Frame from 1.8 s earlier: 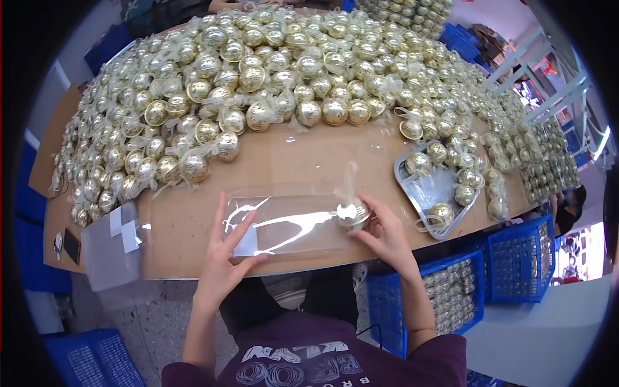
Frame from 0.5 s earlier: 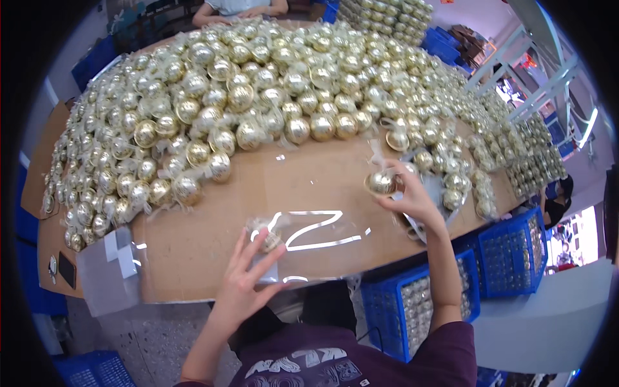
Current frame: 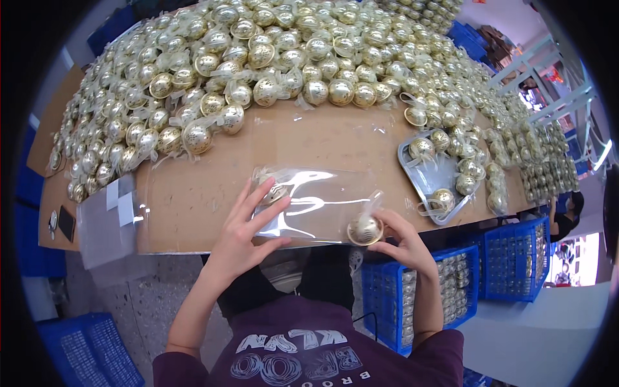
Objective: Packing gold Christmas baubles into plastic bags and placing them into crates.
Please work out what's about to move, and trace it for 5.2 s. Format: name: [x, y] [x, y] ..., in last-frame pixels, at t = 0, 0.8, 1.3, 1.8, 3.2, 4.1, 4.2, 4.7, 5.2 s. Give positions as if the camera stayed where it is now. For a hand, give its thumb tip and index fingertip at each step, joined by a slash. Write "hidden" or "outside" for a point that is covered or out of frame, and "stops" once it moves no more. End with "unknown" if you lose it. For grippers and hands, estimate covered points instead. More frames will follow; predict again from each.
clear plastic box: [314, 206] [311, 209] [319, 215] [329, 219] hidden [335, 214] [333, 213] [331, 212] [327, 213]
gold bauble: [274, 191] [277, 188] [276, 190] [290, 187] hidden [278, 189] stops
gold bauble: [365, 229] [303, 225] [275, 233] [282, 228] hidden hidden hidden hidden hidden
gold bauble: [421, 149] [421, 149] [421, 149] [421, 149] [370, 219] [311, 193] stops
gold bauble: [441, 201] [441, 201] [441, 201] [441, 201] [441, 201] [443, 200] [437, 191] [445, 176] [395, 121]
left hand: [285, 242]/[288, 201] [286, 248]/[293, 203] [287, 255]/[297, 213] [292, 252]/[274, 186] unknown
right hand: [371, 251]/[370, 215] [318, 241]/[312, 207] [338, 248]/[328, 238] [385, 233]/[378, 220] [373, 238]/[374, 209] [445, 218]/[442, 191] [432, 209]/[437, 181] [425, 183]/[443, 166] [399, 116]/[405, 110]

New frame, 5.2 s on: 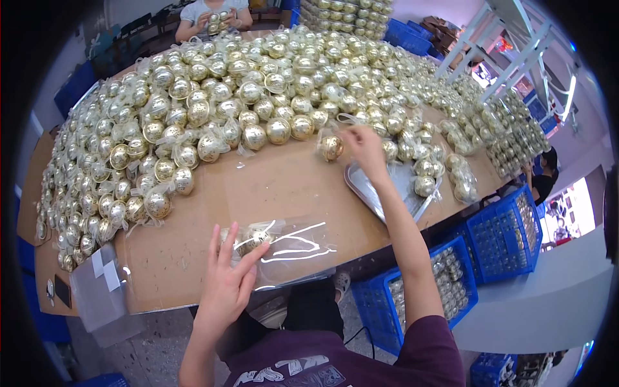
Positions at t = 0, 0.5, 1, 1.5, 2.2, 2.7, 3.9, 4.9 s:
gold bauble: [232, 239] [231, 242] [231, 238] [230, 241] [234, 239] [216, 242] stops
gold bauble: [331, 147] [316, 166] stops
gold bauble: [302, 127] [303, 129] [313, 142] [323, 140] stops
gold bauble: hidden hidden hidden [356, 155] [306, 265] hidden hidden hidden
gold bauble: [388, 150] [388, 150] [388, 150] [388, 150] [388, 150] [388, 150] [348, 213] [283, 235]
left hand: [249, 269]/[263, 249] [253, 269]/[267, 247] [257, 267]/[269, 244] [251, 270]/[265, 247] [250, 267]/[266, 244] [273, 263]/[262, 246] [278, 260]/[275, 233] [276, 261]/[289, 241]
right hand: [340, 138]/[346, 130] [310, 140]/[304, 120] [321, 121]/[322, 108] [355, 173]/[360, 128] [319, 277]/[308, 246] [347, 198]/[344, 197] [346, 231]/[353, 197] [389, 172]/[400, 142]

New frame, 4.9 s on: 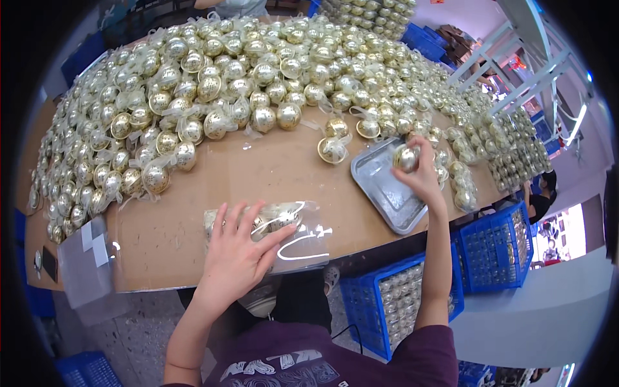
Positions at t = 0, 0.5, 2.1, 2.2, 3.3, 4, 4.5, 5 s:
clear plastic box: [276, 237] [271, 237] [249, 187] [256, 184] [225, 250] [217, 259] [224, 254] [222, 251]
gold bauble: [407, 158] [360, 226] [283, 139] [290, 139] [272, 228] [248, 245] hidden hidden
left hand: [275, 248]/[290, 227] [277, 246]/[292, 226] [250, 144]/[242, 143] [254, 143]/[248, 143] [234, 203]/[216, 142] [217, 237]/[212, 221] [230, 208]/[194, 192] [227, 215]/[188, 199]
right hand: [395, 170]/[410, 142] [354, 250]/[367, 214] [300, 150]/[301, 143] [300, 144]/[300, 139] [320, 232]/[317, 206] [301, 235]/[302, 217] [265, 223]/[267, 203] [258, 224]/[263, 211]

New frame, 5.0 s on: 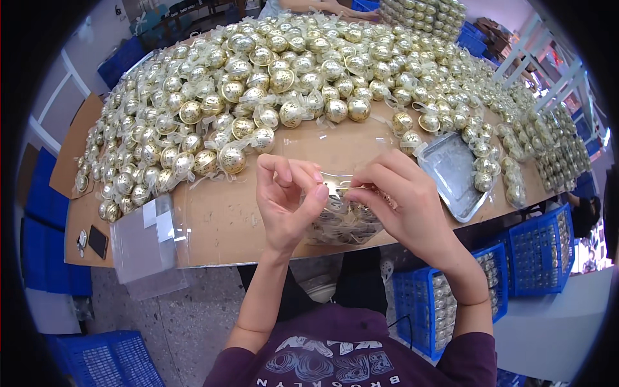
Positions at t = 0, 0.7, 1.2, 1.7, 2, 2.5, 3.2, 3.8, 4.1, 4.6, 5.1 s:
clear plastic box: [340, 208] [352, 233] [375, 243] [490, 119] [516, 111] [555, 120] stops
clear box of gold baubles: [513, 182] [513, 182] [513, 182] [513, 183] [506, 184] [546, 168] [546, 124] stops
clear box of gold baubles: hidden hidden [513, 145] [513, 145] [513, 145] [513, 145] [513, 145] [513, 145] [509, 145] [570, 112] [558, 117]
left hand: [323, 188]/[287, 171] [347, 212]/[339, 170] [326, 225]/[327, 197] [418, 71]/[410, 69] [475, 84]/[467, 87] [533, 100]/[527, 102] [524, 95]/[526, 104] [524, 99]/[524, 106] [491, 129]/[483, 133] [564, 98]/[555, 94] [543, 83]/[545, 96]
right hand: [352, 197]/[358, 185] [357, 219]/[360, 196] [372, 212]/[395, 161] [509, 197]/[533, 200] [501, 205]/[519, 195] [544, 199]/[552, 185] [556, 160]/[548, 152] [550, 163]/[542, 157] [515, 168]/[509, 174] [573, 129]/[582, 135] [564, 136]/[568, 143]

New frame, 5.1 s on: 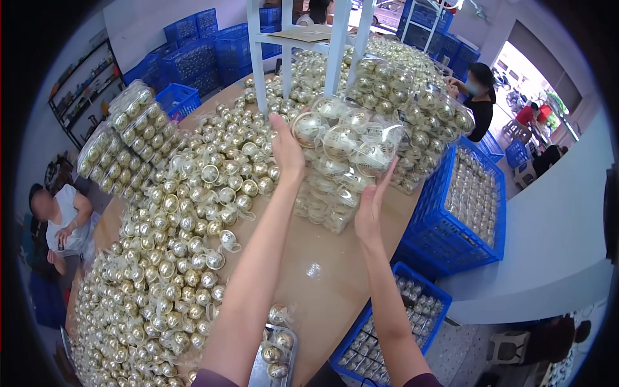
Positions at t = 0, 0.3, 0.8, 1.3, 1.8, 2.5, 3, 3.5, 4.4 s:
left hand: [272, 114]/[305, 111] [253, 124]/[284, 110] outside outside outside outside outside outside outside
right hand: [370, 181]/[394, 158] [380, 196]/[401, 175] [314, 319]/[318, 308] outside outside outside outside outside outside

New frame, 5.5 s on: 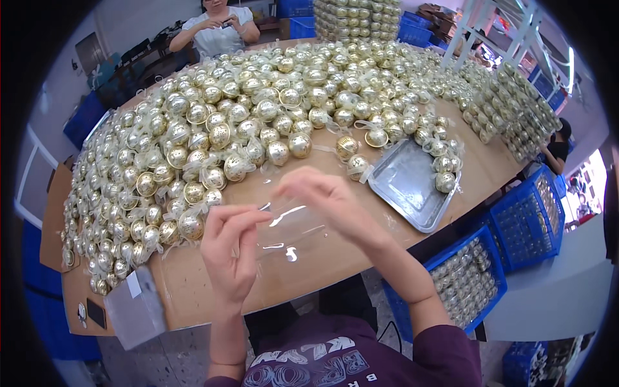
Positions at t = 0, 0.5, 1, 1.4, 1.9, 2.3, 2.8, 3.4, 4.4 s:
gold bauble: [359, 167] [351, 175] [349, 219] [273, 265] [261, 252] [261, 253] [261, 250] [253, 251] [251, 252]
clear plastic box: [290, 232] [232, 260] [275, 262] [295, 258] [306, 258] [306, 259] [300, 259] [297, 256] [294, 255]
gold bauble: [376, 137] [376, 137] [376, 137] [376, 137] [376, 137] [379, 138] [340, 273] [255, 282] [256, 281]
left hand: [253, 228]/[254, 210] [189, 270]/[159, 247] [248, 279]/[227, 250] [272, 287]/[260, 250] [276, 285]/[271, 253] [295, 297]/[273, 252] [293, 296]/[270, 250] [290, 295]/[264, 252] [285, 293]/[260, 249]
right hand: [289, 192]/[285, 192] [349, 189]/[350, 160] [347, 234]/[352, 200] [280, 284]/[266, 261] [303, 259]/[282, 245] [373, 149]/[382, 128] [362, 279]/[345, 255] [336, 266]/[325, 268] [347, 205]/[360, 184]

